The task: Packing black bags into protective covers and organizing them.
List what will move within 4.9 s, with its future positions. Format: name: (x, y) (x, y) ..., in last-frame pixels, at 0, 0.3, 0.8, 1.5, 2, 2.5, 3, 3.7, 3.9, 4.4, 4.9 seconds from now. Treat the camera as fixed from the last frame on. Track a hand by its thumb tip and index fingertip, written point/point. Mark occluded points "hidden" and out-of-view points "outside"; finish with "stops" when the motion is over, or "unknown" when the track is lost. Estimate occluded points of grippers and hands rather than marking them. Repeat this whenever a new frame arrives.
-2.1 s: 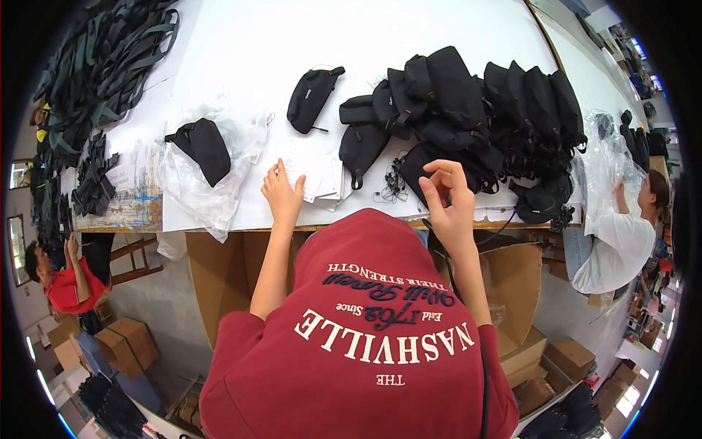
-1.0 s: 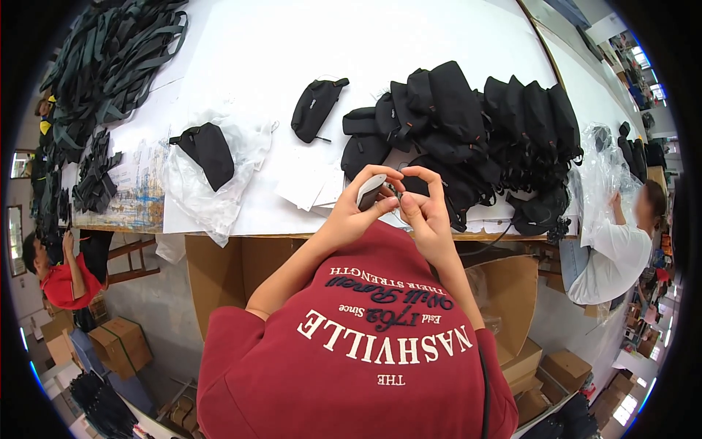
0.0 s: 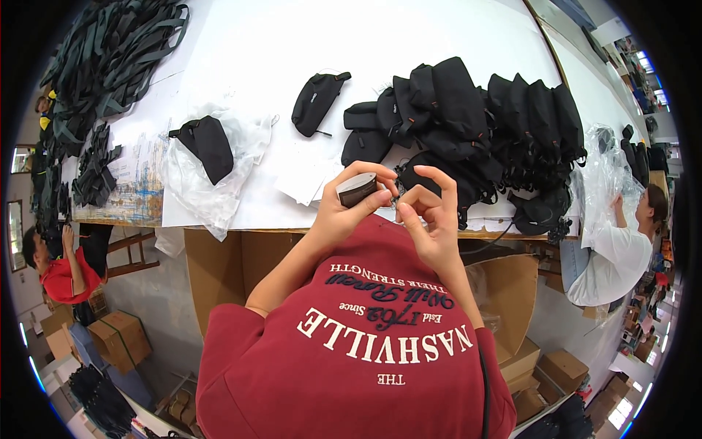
black zippered pouch: (364, 147) (364, 147) (364, 147) (364, 147) (364, 147) (365, 149) (370, 173) (370, 177) (370, 182) (363, 181) (366, 205)
black and white hang tag: (356, 190) (358, 193) (362, 191) (385, 202) (390, 216) (397, 193) (373, 208) (374, 218) (374, 217) (373, 213) (386, 196)
thin black tag string: (395, 202) (395, 204) (395, 195) (402, 195) (389, 186) (410, 207) hidden hidden hidden (386, 201) (394, 212)
left hand: (387, 196)/(391, 177) (388, 199)/(392, 182) (382, 192)/(375, 176) (388, 208)/(382, 203) (383, 182)/(383, 184) (355, 188)/(366, 181) (373, 195)/(372, 190) (372, 203)/(373, 196) (369, 202)/(368, 198) (370, 200)/(371, 199) (386, 220)/(383, 220)
right hand: (402, 208)/(415, 170) (403, 207)/(417, 169) (400, 200)/(401, 200) (404, 199)/(409, 194) (395, 192)/(394, 198) (404, 193)/(402, 195) (384, 199)/(386, 196) (381, 210)/(385, 207) (375, 211)/(378, 210) (405, 202)/(406, 195) (399, 203)/(399, 197)

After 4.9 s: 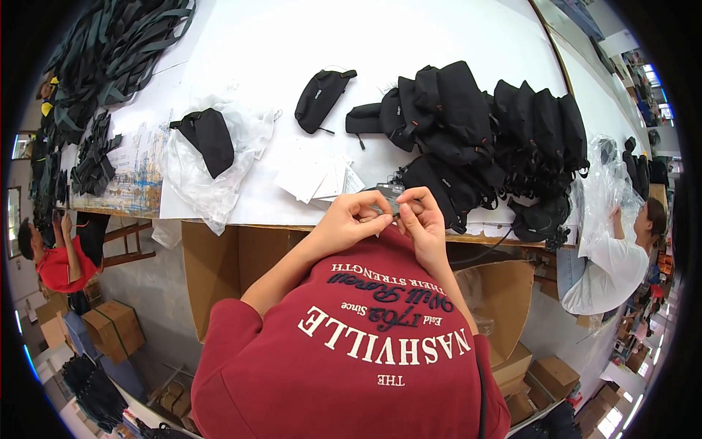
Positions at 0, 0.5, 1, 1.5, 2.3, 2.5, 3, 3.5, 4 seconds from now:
black zippered pouch: (367, 206) (367, 208) (360, 210) (365, 221) (350, 222) (353, 221) (350, 222) (336, 226) (342, 215)
black and white hang tag: (387, 198) (386, 199) (400, 186) (416, 209) (419, 220) (419, 218) (416, 218) (386, 195) (355, 179)
thin black tag string: (395, 215) (393, 214) (404, 214) (435, 236) (440, 253) (439, 252) (437, 253) hidden hidden
left hand: (387, 222)/(384, 222) (386, 221)/(385, 220) (390, 206)/(389, 201) (363, 214)/(376, 205) (326, 223)/(328, 209) (331, 220)/(333, 207) (327, 221)/(326, 210) (317, 237)/(323, 224) (321, 229)/(333, 221)
right hand: (401, 206)/(401, 200) (397, 207)/(399, 200) (412, 209)/(412, 202) (468, 222)/(460, 218) (465, 236)/(461, 234) (468, 235)/(459, 233) (460, 236)/(457, 233) (424, 211)/(414, 187) (367, 203)/(360, 190)

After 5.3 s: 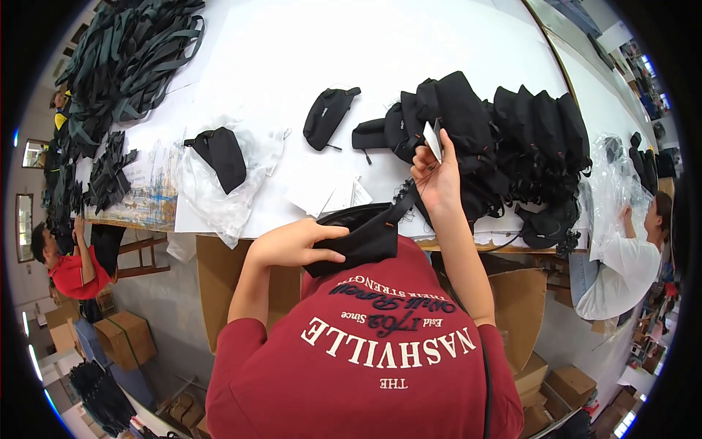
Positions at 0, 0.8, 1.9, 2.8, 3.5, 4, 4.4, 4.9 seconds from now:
black zippered pouch: (356, 237) (398, 219) (396, 203) (366, 167) (397, 199) (370, 160) (397, 180) (467, 116)
black and white hang tag: (432, 142) hidden (386, 161) hidden hidden hidden hidden hidden
left hand: (344, 261)/(347, 240) (377, 219)/(378, 210) (381, 161)/(379, 158) (353, 158)/(362, 148) (403, 180)/(408, 175) (356, 139)/(373, 140) (354, 181)/(334, 140) (303, 181)/(287, 160)
right hand: (443, 130)/(427, 144) (392, 207)/(406, 202) (403, 221)/(411, 213) (420, 204)/(417, 209) (431, 176)/(438, 173) (404, 220)/(413, 195) (419, 209)/(421, 168) (487, 149)/(484, 125)

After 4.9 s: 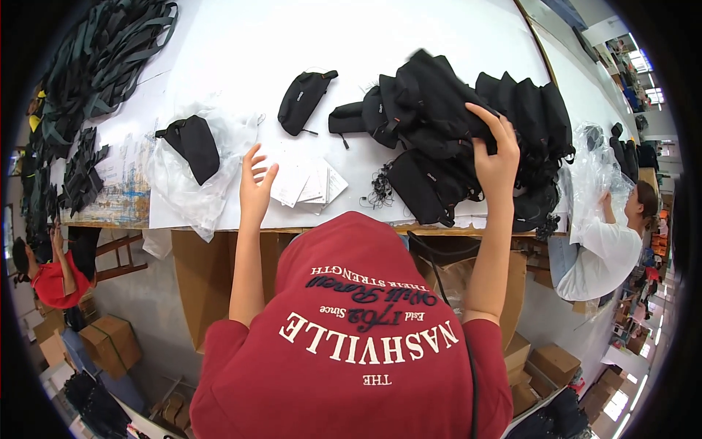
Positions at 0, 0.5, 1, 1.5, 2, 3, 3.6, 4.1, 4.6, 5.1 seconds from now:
black zippered pouch: (450, 101) (469, 108) stops
black and white hang tag: (294, 181) (294, 181) (294, 181) (294, 181) (294, 181) (291, 179) (352, 199) (344, 197) (352, 198) (346, 214)
thin black tag string: hidden (374, 195) (395, 220) (403, 218) (433, 180) (409, 188) (377, 194) (377, 191) (378, 191) (364, 195)
left hand: (279, 168)/(262, 147) (284, 190)/(259, 172) (290, 188)/(266, 174) (289, 188)/(266, 170) (284, 187)/(268, 163) (272, 173)/(262, 167) (359, 193)/(354, 190) (357, 197)/(363, 184) (360, 203)/(366, 191) (359, 189)/(361, 191)
right hand: (471, 134)/(469, 111) (381, 197)/(385, 195) (399, 221)/(406, 215) (405, 212)/(409, 213) (432, 183)/(433, 186) (399, 186)/(402, 186) (377, 200)/(381, 199) (382, 198)/(387, 199) (381, 195)/(386, 192) (368, 198)/(373, 195)

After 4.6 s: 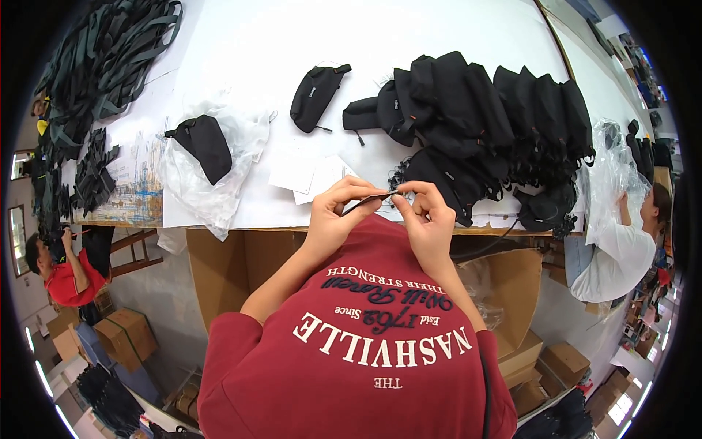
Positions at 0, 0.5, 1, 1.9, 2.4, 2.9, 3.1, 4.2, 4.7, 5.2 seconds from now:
black zippered pouch: (362, 114) (362, 114) (362, 114) (339, 103) (359, 139) (366, 166) (364, 169) (360, 182) (357, 177) (367, 182)
black and white hang tag: (367, 201) (362, 218) (380, 183) (387, 200) (397, 193) hidden hidden (396, 215) (382, 222) (390, 225)
thin black tag string: (394, 193) (380, 197) (397, 198) (405, 218) hidden hidden hidden (395, 197) (392, 210) hidden
left hand: (376, 206)/(382, 194) (375, 191)/(376, 192) (360, 128)/(345, 122) (339, 134)/(349, 117) (361, 164)/(358, 154) (369, 191)/(371, 187) (363, 188)/(364, 181) (388, 199)/(384, 201) (390, 211)/(385, 209) (407, 232)/(404, 228)
right hand: (398, 197)/(403, 194) (384, 200)/(389, 197) (395, 183)/(392, 187) (398, 201)/(394, 202) (397, 187)/(396, 189) (379, 195)/(381, 191) (381, 194)/(382, 189) (401, 195)/(401, 196) (398, 208)/(399, 210) (377, 199)/(385, 192)

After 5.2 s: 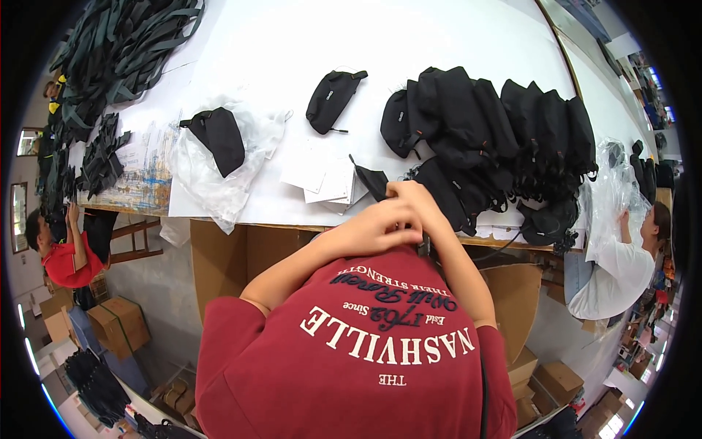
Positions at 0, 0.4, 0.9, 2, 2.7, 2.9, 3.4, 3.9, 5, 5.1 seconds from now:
black zippered pouch: (376, 184) (379, 198) (378, 185) (368, 182) (363, 165) (350, 182) (375, 217) (378, 200) (382, 195) (384, 193)
black and white hang tag: (397, 226) (403, 229) (410, 231) hidden (407, 200) (464, 183) (447, 163) (445, 153) hidden hidden
left hand: (413, 234)/(411, 230) (374, 210)/(377, 185) (365, 206)/(370, 197) (362, 205)/(367, 195) (354, 185)/(342, 178) (342, 196)/(329, 188) (362, 232)/(351, 220) (364, 212)/(360, 199) (406, 95)/(396, 82) (402, 98)/(394, 87)
right hand: (384, 203)/(392, 197) (395, 203)/(404, 203) (405, 189)/(412, 195) (392, 202)/(399, 203) (413, 210)/(405, 208) (486, 185)/(473, 162) (453, 156)/(436, 164) (447, 145)/(437, 155) (401, 213)/(411, 210) (403, 212)/(413, 210)

